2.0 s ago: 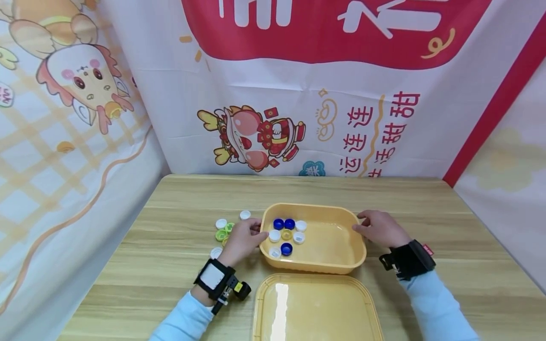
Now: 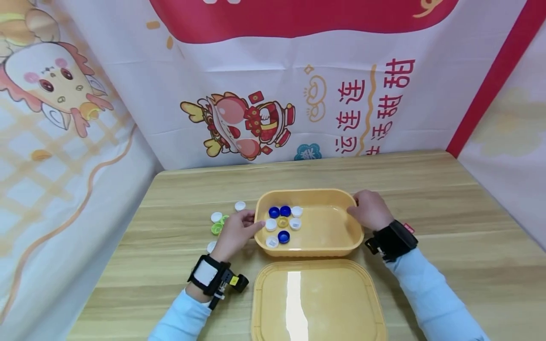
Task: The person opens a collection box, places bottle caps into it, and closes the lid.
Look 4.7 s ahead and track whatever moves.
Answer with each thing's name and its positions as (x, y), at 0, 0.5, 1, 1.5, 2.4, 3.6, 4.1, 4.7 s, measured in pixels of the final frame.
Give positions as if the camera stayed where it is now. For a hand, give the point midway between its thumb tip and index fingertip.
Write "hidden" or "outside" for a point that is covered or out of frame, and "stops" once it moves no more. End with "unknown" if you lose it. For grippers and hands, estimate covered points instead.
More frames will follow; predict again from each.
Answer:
white bottle cap: (217, 217) (217, 217) (217, 217) (217, 219) (212, 221) (269, 208) (306, 210) (334, 214)
left hand: (259, 217) (215, 196) (216, 212) (214, 220) (213, 223) (270, 210) (310, 216) (336, 217)

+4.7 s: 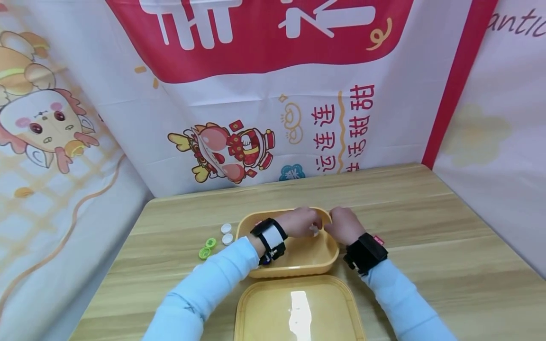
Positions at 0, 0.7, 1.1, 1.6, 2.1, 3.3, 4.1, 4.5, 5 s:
left hand: (315, 231) (318, 229) (313, 226) (265, 208) (220, 218) (228, 227) (225, 220) (229, 207) (254, 206)

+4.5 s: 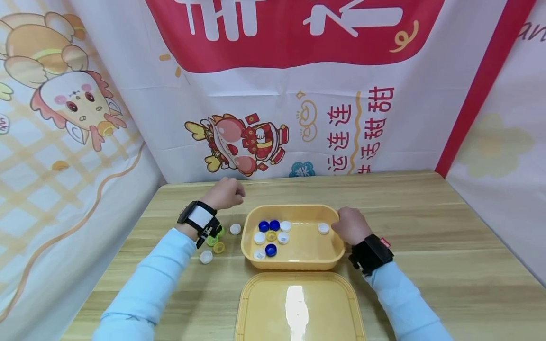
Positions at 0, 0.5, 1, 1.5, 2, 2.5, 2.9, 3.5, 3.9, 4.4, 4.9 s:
left hand: (240, 198) (265, 199) (294, 206) (309, 222) (311, 228) (311, 229) (312, 227) (300, 210) (270, 200) (224, 211) (218, 223)

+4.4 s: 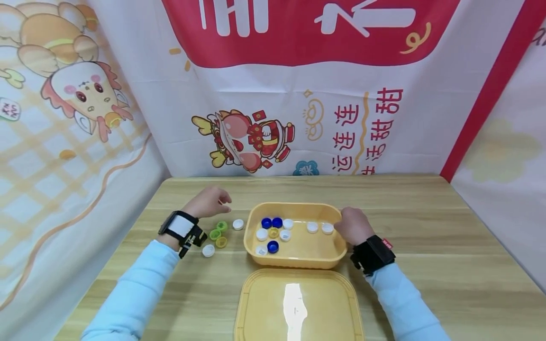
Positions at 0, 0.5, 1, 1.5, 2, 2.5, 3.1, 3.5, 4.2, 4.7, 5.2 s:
left hand: (228, 206) (222, 218) (225, 224) (224, 224) (228, 207) (255, 198) (287, 202) (301, 215) (297, 224) stops

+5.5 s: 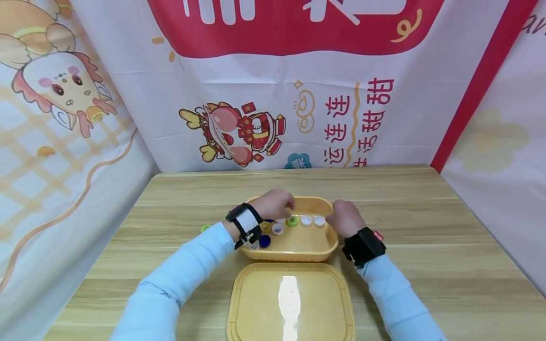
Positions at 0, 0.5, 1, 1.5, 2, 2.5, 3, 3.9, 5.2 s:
left hand: (288, 213) (258, 199) (234, 201) (225, 209) (229, 214) (231, 217) (231, 218) (228, 200) (286, 203)

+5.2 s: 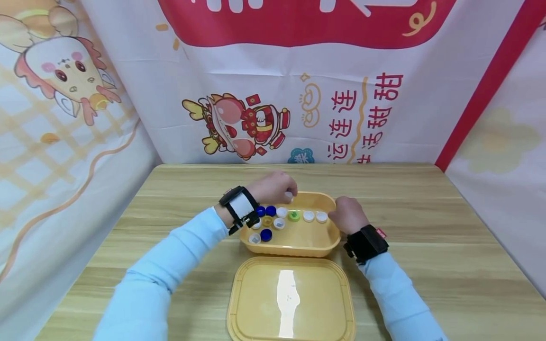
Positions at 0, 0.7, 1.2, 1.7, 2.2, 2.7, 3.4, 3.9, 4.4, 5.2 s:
left hand: (290, 199) (315, 221) (319, 228) (321, 231) (322, 230) (311, 217) (268, 201) (230, 203) (208, 214) (208, 224)

